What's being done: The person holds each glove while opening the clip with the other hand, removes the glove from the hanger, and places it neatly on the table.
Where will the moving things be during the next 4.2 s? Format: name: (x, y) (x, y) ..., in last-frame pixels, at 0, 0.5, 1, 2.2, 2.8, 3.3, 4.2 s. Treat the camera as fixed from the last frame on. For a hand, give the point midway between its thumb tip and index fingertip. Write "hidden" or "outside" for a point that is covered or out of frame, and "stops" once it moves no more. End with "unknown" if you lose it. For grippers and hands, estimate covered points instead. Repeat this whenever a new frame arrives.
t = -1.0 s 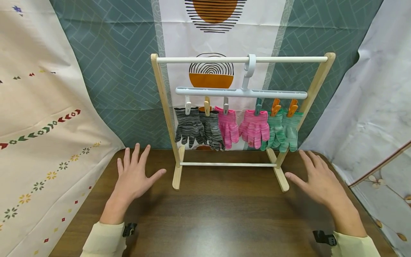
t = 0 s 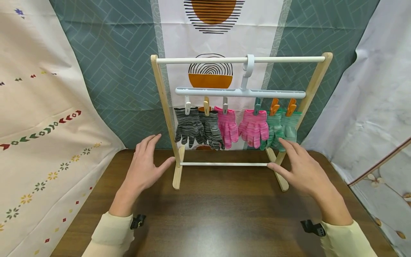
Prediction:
gray striped glove: (189, 126) (189, 126) (189, 126) (190, 131) (190, 136) (191, 138) (191, 141)
left hand: (165, 146) (174, 137) (179, 128) (183, 122) (184, 127) (185, 127) (183, 131)
right hand: (273, 152) (261, 147) (248, 143) (199, 120) (186, 107) stops

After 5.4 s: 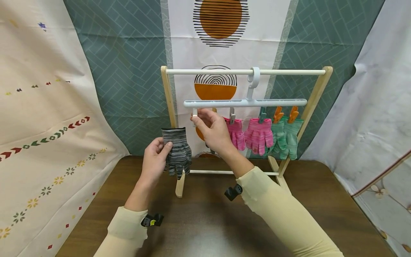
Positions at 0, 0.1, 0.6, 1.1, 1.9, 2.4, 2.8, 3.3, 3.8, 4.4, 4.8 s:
gray striped glove: (177, 151) (175, 151) (163, 151) (156, 150) (143, 155) (140, 161) (140, 167) (138, 175) (138, 179) (137, 184) (137, 184)
left hand: (170, 142) (168, 142) (159, 143) (151, 144) (139, 148) (133, 153) (131, 159) (132, 166) (132, 170) (134, 164) (140, 156)
right hand: (191, 115) (191, 115) (193, 114) (196, 124) (206, 145) (218, 156) (223, 161) (229, 161) (230, 160) (230, 155) (231, 152)

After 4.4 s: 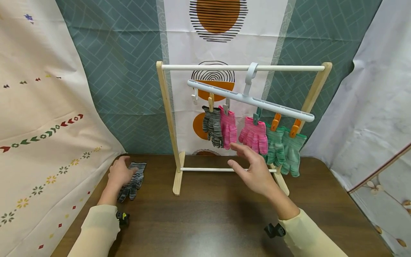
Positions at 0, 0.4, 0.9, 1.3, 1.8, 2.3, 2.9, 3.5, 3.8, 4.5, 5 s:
gray striped glove: (213, 126) (213, 126) (213, 126) (213, 126) (213, 126) (213, 126) (213, 126) (212, 133) (210, 136) (212, 147) (212, 150)
left hand: (129, 163) (136, 154) (152, 151) (167, 149) (187, 141) (195, 126) (204, 116) (204, 120) (207, 123) (210, 134) (210, 137)
right hand: (228, 154) (229, 150) (230, 147) (230, 144) (229, 141) (226, 137) (222, 136) (219, 130) (216, 124) (210, 114) (208, 114)

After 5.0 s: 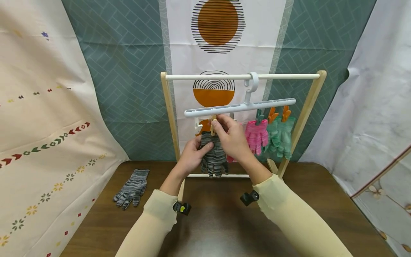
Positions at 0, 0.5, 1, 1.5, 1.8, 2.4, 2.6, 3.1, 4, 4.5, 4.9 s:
gray striped glove: (214, 154) (212, 156) (210, 158) (207, 162) (202, 165) (189, 166) (184, 166) (176, 167) (161, 172) (160, 176) (162, 178)
left hand: (212, 142) (209, 143) (208, 146) (205, 151) (201, 154) (186, 156) (182, 156) (173, 157) (157, 159) (154, 168) (158, 170)
right hand: (209, 120) (209, 120) (209, 121) (208, 120) (208, 119) (207, 119) (208, 119) (208, 118) (213, 125) (217, 133) (220, 140)

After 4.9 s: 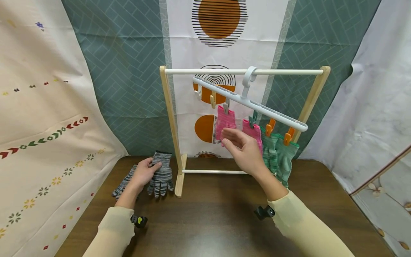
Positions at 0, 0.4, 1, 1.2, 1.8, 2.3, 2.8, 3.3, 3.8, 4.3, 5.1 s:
left hand: (157, 166) (157, 167) (160, 164) (160, 165) (159, 167) (156, 165) (159, 162) (172, 160) (188, 151) (201, 142) (218, 129)
right hand: (221, 136) (227, 145) (234, 153) (236, 155) (241, 153) (242, 149) (243, 143) (243, 138) (243, 134) (240, 128) (231, 119)

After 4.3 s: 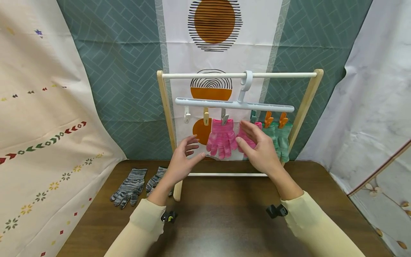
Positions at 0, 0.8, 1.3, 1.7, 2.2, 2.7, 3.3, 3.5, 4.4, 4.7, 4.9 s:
pink glove: (222, 138) (222, 138) (222, 141) (220, 144) (219, 146) (219, 147) (219, 149) (220, 150) (215, 154) (212, 155) (211, 156)
left hand: (199, 144) (215, 131) (220, 131) (218, 132) (218, 133) (218, 134) (218, 137) (218, 138) (215, 145) (212, 146) (210, 146)
right hand: (237, 130) (228, 121) (225, 117) (222, 115) (220, 114) stops

